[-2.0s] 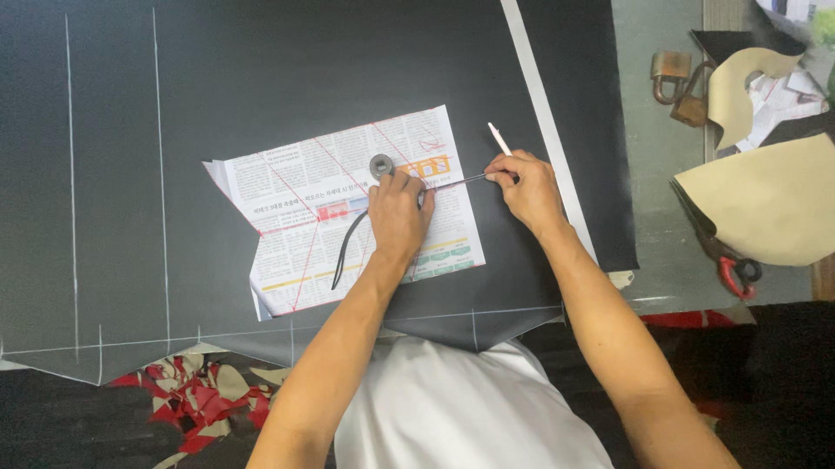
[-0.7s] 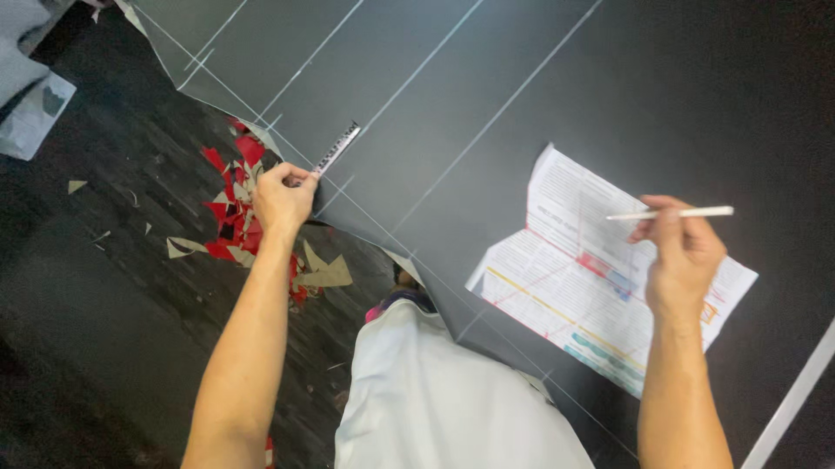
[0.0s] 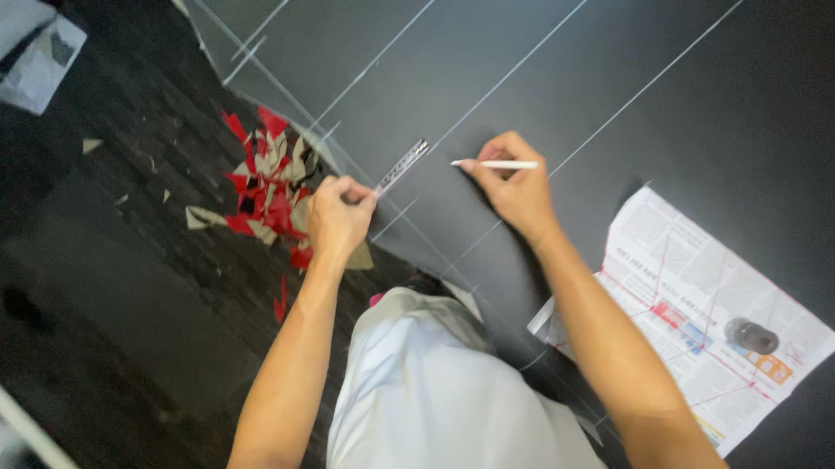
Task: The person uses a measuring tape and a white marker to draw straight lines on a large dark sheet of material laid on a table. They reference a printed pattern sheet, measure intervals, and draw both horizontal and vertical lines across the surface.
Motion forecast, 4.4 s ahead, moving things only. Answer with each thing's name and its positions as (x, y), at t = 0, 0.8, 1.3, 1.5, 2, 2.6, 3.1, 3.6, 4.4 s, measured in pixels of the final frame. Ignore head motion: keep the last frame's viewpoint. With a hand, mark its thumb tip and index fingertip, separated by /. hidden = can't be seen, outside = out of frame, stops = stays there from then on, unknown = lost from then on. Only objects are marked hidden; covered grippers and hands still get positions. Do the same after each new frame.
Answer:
small measuring tape: (394, 175) (382, 173) (375, 172) (373, 182) (409, 157) stops
white marker pen: (496, 164) (474, 148) (456, 148) (466, 151) (509, 137) (489, 133) stops
right hand: (464, 165)/(483, 163) (458, 146)/(448, 144) (440, 151)/(430, 147) (447, 153)/(437, 147) (490, 131)/(477, 128) (470, 135)/(465, 127) (468, 139)/(463, 131) (468, 131)/(463, 124) (468, 132)/(466, 126)

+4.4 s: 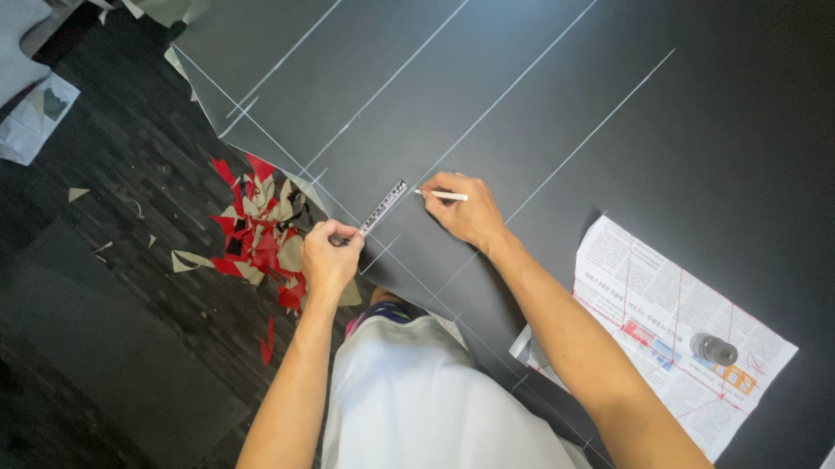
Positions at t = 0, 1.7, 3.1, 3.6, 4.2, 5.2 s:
small measuring tape: (378, 212) hidden (304, 168) (307, 170) stops
white marker pen: (442, 194) (544, 291) (490, 234) (386, 160) (370, 150) (362, 150)
right hand: (424, 195)/(422, 189) (535, 281)/(531, 266) (465, 225)/(459, 212) (364, 160)/(363, 150) (351, 155)/(346, 142) (347, 154)/(341, 145)

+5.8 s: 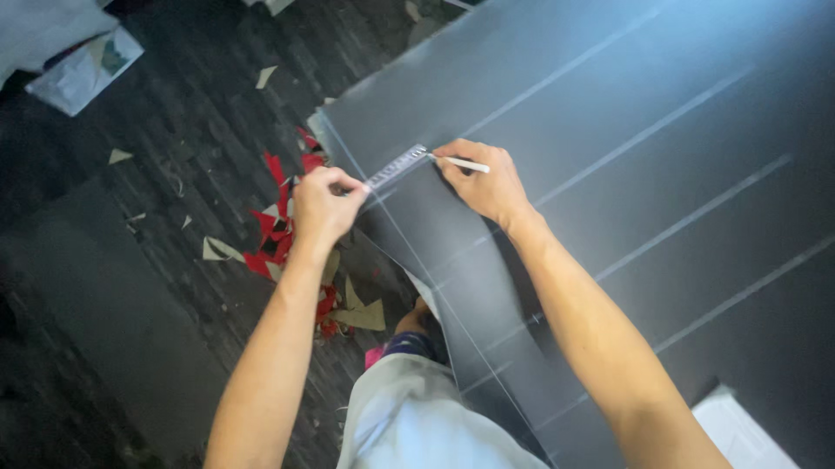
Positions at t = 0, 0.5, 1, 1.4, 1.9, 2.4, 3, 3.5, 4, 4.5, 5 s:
small measuring tape: (390, 172) (540, 286) outside outside outside outside outside outside outside (729, 457) (513, 247)
white marker pen: (459, 162) (692, 409) outside outside outside outside outside outside outside outside outside
left hand: (363, 185)/(355, 185) (502, 286)/(500, 284) outside outside outside outside outside outside outside (667, 450)/(655, 438) (471, 282)/(457, 282)
right hand: (443, 163)/(440, 154) (667, 387)/(670, 359) outside outside outside outside outside outside outside outside outside

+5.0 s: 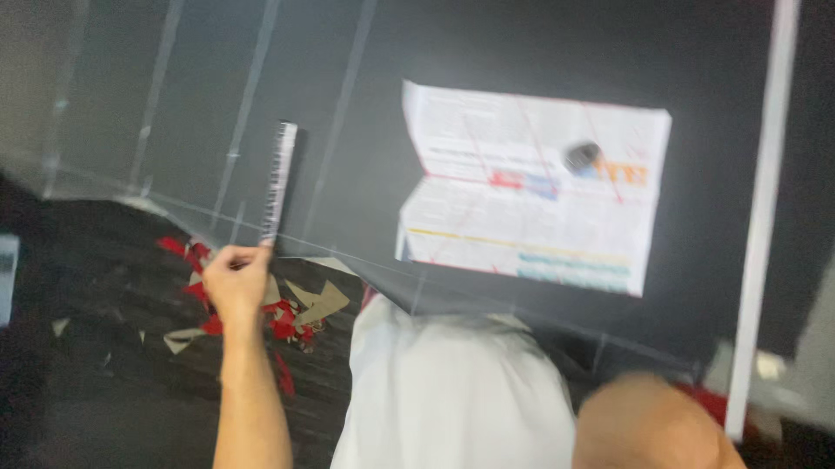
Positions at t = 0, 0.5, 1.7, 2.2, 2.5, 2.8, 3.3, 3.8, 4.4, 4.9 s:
small measuring tape: (277, 193) (291, 196) (291, 201) (292, 200) (294, 201) (293, 199) (292, 200) (217, 202) (246, 191) (250, 188)
white marker pen: (675, 314) (538, 307) (338, 133) (332, 131) (335, 130) (332, 128) (334, 128) (364, 145) (333, 117) (288, 108)
left hand: (265, 242)/(258, 251) (278, 245)/(267, 257) (279, 249)/(270, 260) (279, 250)/(270, 262) (279, 252)/(270, 263) (279, 252)/(270, 264) (281, 252)/(271, 264) (214, 251)/(209, 265) (237, 240)/(229, 250) (241, 238)/(232, 248)
right hand: outside (527, 309)/(498, 297) (313, 147)/(311, 143) (312, 144)/(311, 138) (316, 143)/(316, 139) (318, 142)/(317, 140) (317, 141)/(319, 140) (340, 151)/(340, 149) (309, 122)/(310, 119) (271, 121)/(273, 116)

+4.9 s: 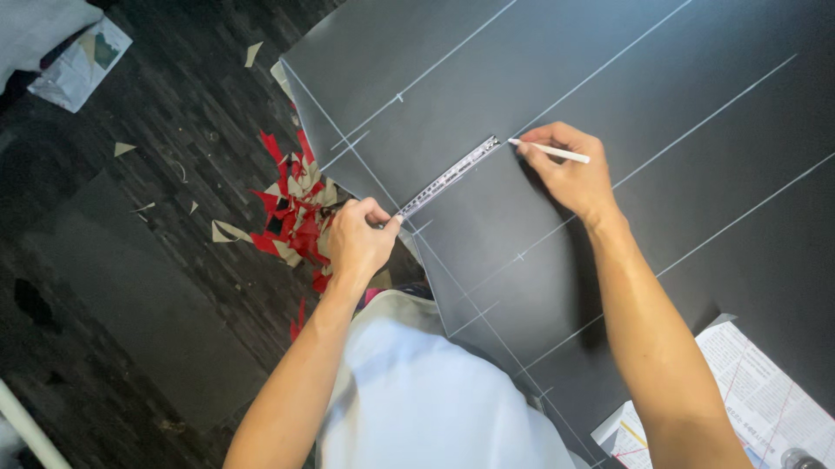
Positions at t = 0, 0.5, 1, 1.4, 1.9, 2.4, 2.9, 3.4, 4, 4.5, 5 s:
small measuring tape: (441, 181) (441, 179) (440, 176) (384, 165) (370, 97) (373, 98) (368, 93) stops
white marker pen: (549, 150) (546, 149) (541, 147) (547, 165) (525, 122) (507, 94) (469, 59) (466, 51) (469, 51) (460, 40) (463, 36)
left hand: (399, 219)/(384, 223) (399, 220)/(384, 224) (395, 215)/(382, 219) (346, 206)/(335, 209) (325, 139)/(315, 138) stops
right hand: (524, 149)/(525, 143) (519, 148)/(519, 147) (514, 149)/(515, 146) (515, 156)/(514, 154) (495, 117)/(494, 112) (477, 89)/(477, 87) (442, 57)/(442, 52) (438, 51)/(438, 45) (441, 49)/(439, 46) (435, 44)/(437, 40) (435, 40)/(434, 37)

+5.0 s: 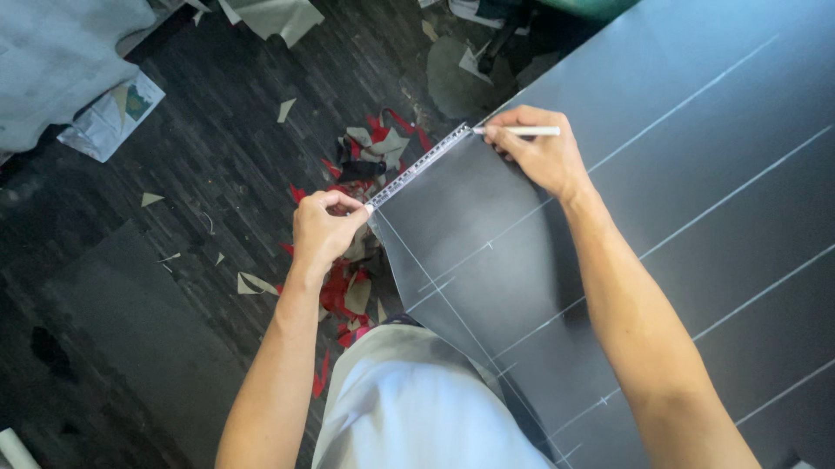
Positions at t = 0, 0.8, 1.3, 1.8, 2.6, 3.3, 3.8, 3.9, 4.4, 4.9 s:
small measuring tape: (414, 171) (447, 160) (557, 123) (481, 160) (467, 159) stops
white marker pen: (518, 130) (576, 160) (539, 166) (525, 160) (518, 164) (519, 171) (519, 166) (521, 167) (602, 109) (596, 112)
left hand: (371, 209)/(360, 206) (399, 204)/(389, 204) (501, 160)/(495, 157) (390, 225)/(381, 222) (380, 225)/(370, 228) (406, 202)/(395, 204) stops
right hand: (490, 131)/(489, 127) (554, 144)/(547, 125) (528, 163)/(524, 136) (514, 157)/(508, 129) (512, 165)/(496, 141) (516, 173)/(496, 149) (515, 169)/(496, 142) (517, 164)/(502, 138) (580, 102)/(574, 101) (573, 105)/(568, 104)

